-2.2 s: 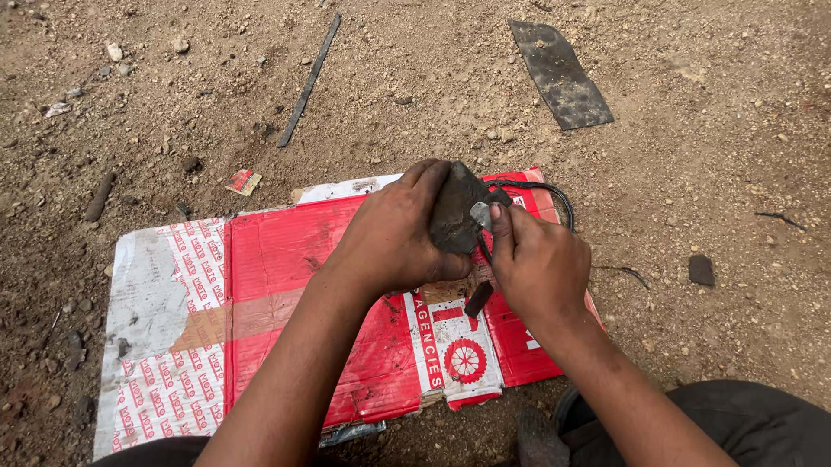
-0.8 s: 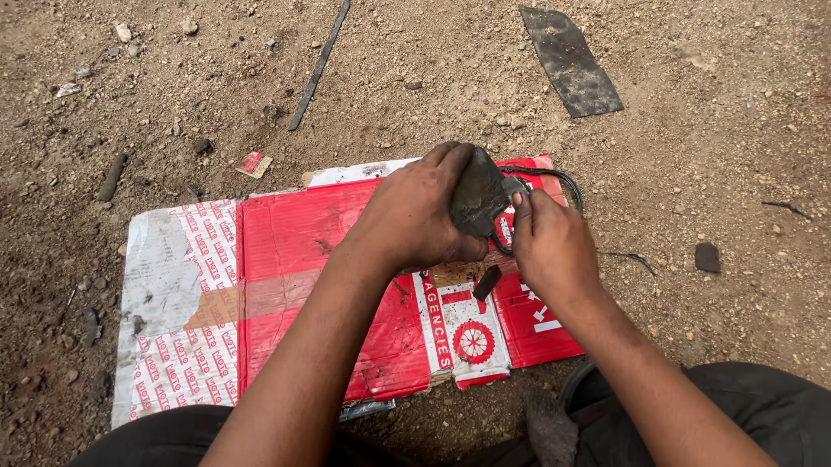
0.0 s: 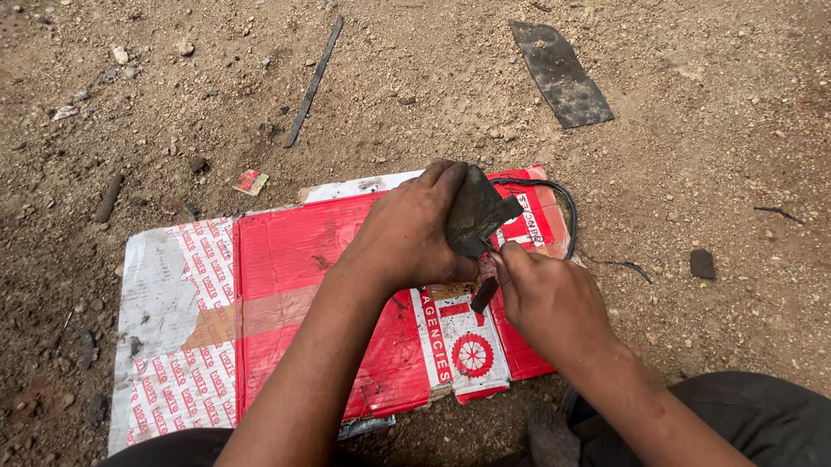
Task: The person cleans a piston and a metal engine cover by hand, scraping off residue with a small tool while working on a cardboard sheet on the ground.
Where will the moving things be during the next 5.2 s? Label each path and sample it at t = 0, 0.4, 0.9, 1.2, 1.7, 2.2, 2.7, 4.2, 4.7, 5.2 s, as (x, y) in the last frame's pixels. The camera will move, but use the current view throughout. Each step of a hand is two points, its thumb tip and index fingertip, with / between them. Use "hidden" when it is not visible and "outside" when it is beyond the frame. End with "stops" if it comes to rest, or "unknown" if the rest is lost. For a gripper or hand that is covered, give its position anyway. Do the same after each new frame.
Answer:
small scraper blade: (493, 252) (514, 228) (494, 252) (521, 221) (499, 233) (525, 225) (498, 239) (521, 233) (504, 242) (500, 248)
left hand: (476, 278)/(457, 160) (478, 270)/(464, 161) (476, 281)/(463, 161) (478, 276)/(465, 160) (485, 274)/(471, 159) (488, 280)/(473, 158) (482, 268)/(466, 150) (501, 286)/(491, 148) (497, 290)/(492, 149) (488, 280)/(480, 156)
right hand: (504, 256)/(517, 256) (523, 242)/(531, 243) (514, 256)/(524, 257) (532, 232)/(543, 237) (502, 242)/(504, 272) (526, 235)/(532, 253) (512, 242)/(509, 278) (529, 234)/(541, 247) (514, 246)/(526, 249) (512, 253)/(525, 246)

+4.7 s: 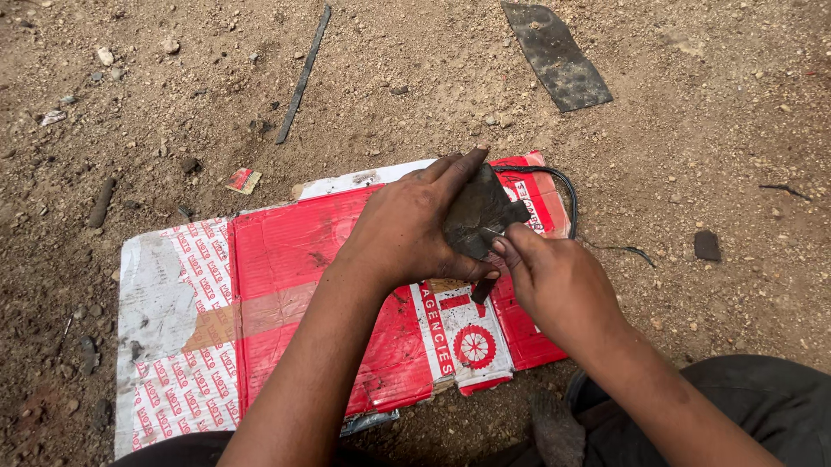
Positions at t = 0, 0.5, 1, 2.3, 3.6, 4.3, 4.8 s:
metal engine cover: (474, 211) (476, 212) (470, 219) (423, 205) (423, 202) (432, 201) (433, 192)
small scraper blade: (496, 236) (493, 242) (533, 206) (472, 197) (492, 195) (480, 196) (474, 191)
left hand: (490, 287)/(479, 141) (480, 277)/(468, 147) (477, 291)/(483, 150) (393, 238)/(413, 153) (385, 168)/(402, 158) (381, 124)/(416, 156) (381, 117)/(410, 154)
right hand: (507, 240)/(520, 242) (506, 246)/(519, 239) (558, 212)/(550, 195) (490, 211)/(482, 193) (505, 197)/(508, 193) (489, 203)/(495, 203) (482, 200)/(491, 203)

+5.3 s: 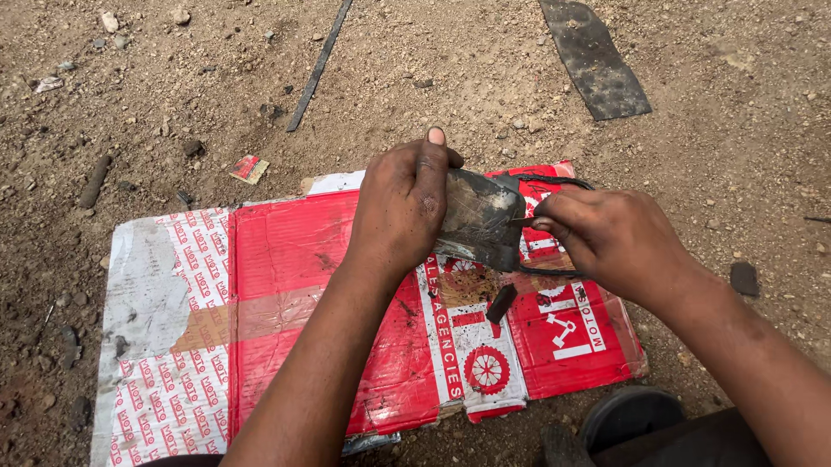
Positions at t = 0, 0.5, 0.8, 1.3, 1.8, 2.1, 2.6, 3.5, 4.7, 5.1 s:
metal engine cover: (473, 219) (473, 229) (468, 226) (472, 230) (484, 231) (480, 230) (446, 215) stops
small scraper blade: (523, 222) (513, 220) (494, 235) (514, 220) (502, 246) (523, 227) (509, 235) (506, 224) (569, 162) (557, 161)
left hand: (440, 132)/(452, 169) (455, 144)/(464, 178) (437, 137)/(454, 178) (453, 146)/(457, 179) (464, 138)/(471, 180) (457, 140)/(459, 185) (408, 134)/(432, 168) (406, 137)/(426, 162) (414, 159)/(426, 168) (413, 156)/(428, 166)
right hand: (548, 223)/(550, 215) (525, 244)/(528, 229) (507, 251)/(510, 238) (524, 229)/(534, 226) (516, 257)/(527, 246) (535, 223)/(548, 233) (524, 223)/(529, 228) (513, 220)/(519, 223) (580, 160)/(574, 184) (564, 159)/(560, 180)

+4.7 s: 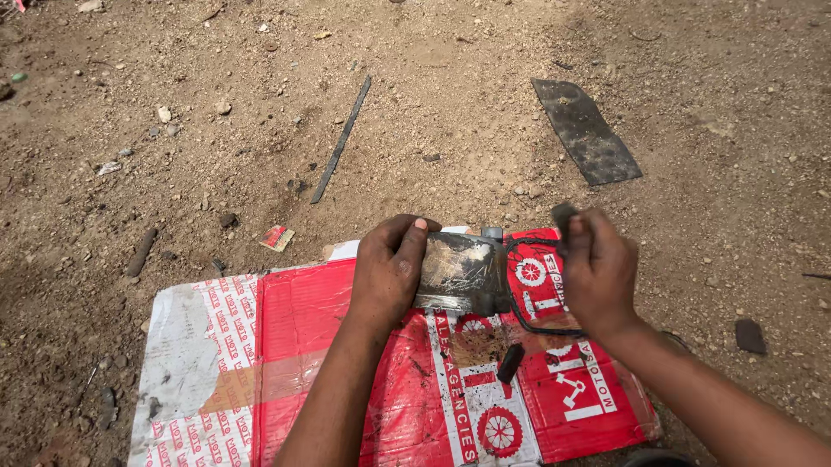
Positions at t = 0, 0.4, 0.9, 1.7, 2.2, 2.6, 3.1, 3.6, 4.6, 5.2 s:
small scraper blade: (565, 222) (553, 222) (566, 198) (533, 261) (510, 242) (503, 242) (495, 250) (502, 257) (508, 257) (505, 251)
right hand: (574, 221)/(571, 241) (559, 221)/(558, 239) (570, 198)/(567, 221) (546, 264)/(549, 256) (521, 250)/(537, 252) (511, 254)/(526, 258) (503, 259)/(514, 253) (518, 263)/(526, 259) (520, 274)/(519, 259) (514, 266)/(514, 251)

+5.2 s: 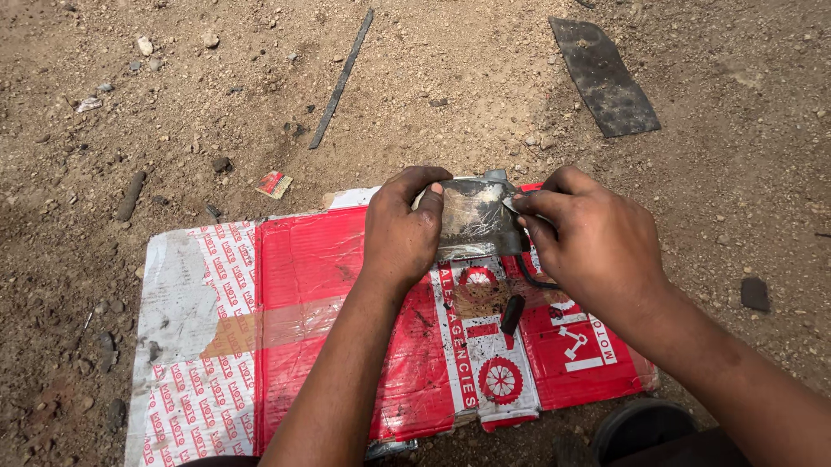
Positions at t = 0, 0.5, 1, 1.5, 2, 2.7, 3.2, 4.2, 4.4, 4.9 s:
metal engine cover: (467, 218) (467, 219) (466, 225) (451, 243) (447, 246) (461, 216) (468, 248) (400, 275) stops
small scraper blade: (515, 206) (515, 210) (521, 222) (565, 197) (547, 233) (532, 249) (511, 278) (511, 257) (470, 277) (455, 285)
left hand: (437, 185)/(444, 177) (435, 187)/(444, 181) (437, 178)/(437, 180) (416, 192)/(404, 226) (436, 184)/(420, 177) (474, 188)/(421, 127) (471, 190)/(465, 158) (427, 201)/(394, 239) (394, 202)/(372, 249) (394, 211)/(374, 252)
right hand: (524, 222)/(524, 207) (523, 230)/(521, 212) (541, 238)/(531, 220) (566, 222)/(561, 179) (557, 245)/(547, 232) (559, 275)/(542, 248) (512, 292)/(514, 267) (516, 265)/(510, 250) (475, 290)/(471, 288) (459, 298)/(470, 304)

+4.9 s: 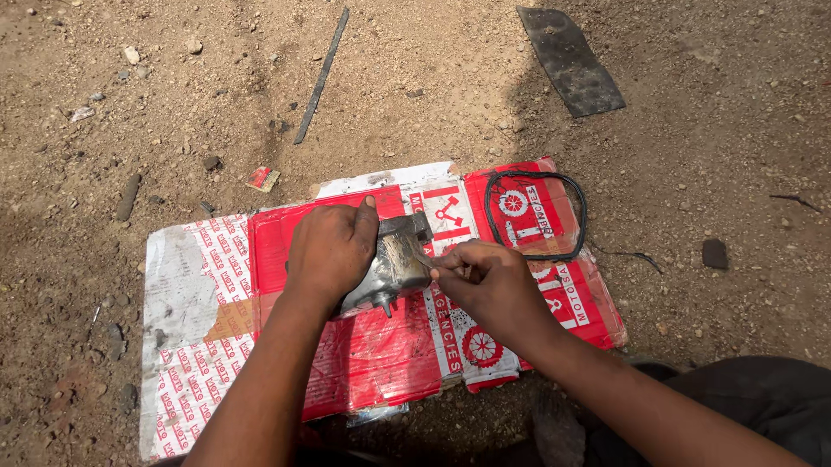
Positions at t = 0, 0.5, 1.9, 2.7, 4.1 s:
small scraper blade: (431, 265) (426, 255) (405, 251) (435, 263) (427, 239)
left hand: (372, 201)/(356, 241) (374, 201)/(360, 245) (382, 196)/(369, 241) (391, 193)/(376, 221) (383, 185)/(359, 216)
right hand: (435, 276)/(445, 281) (432, 268)/(438, 272) (407, 264)/(414, 254) (453, 269)/(458, 271) (446, 246)/(452, 250)

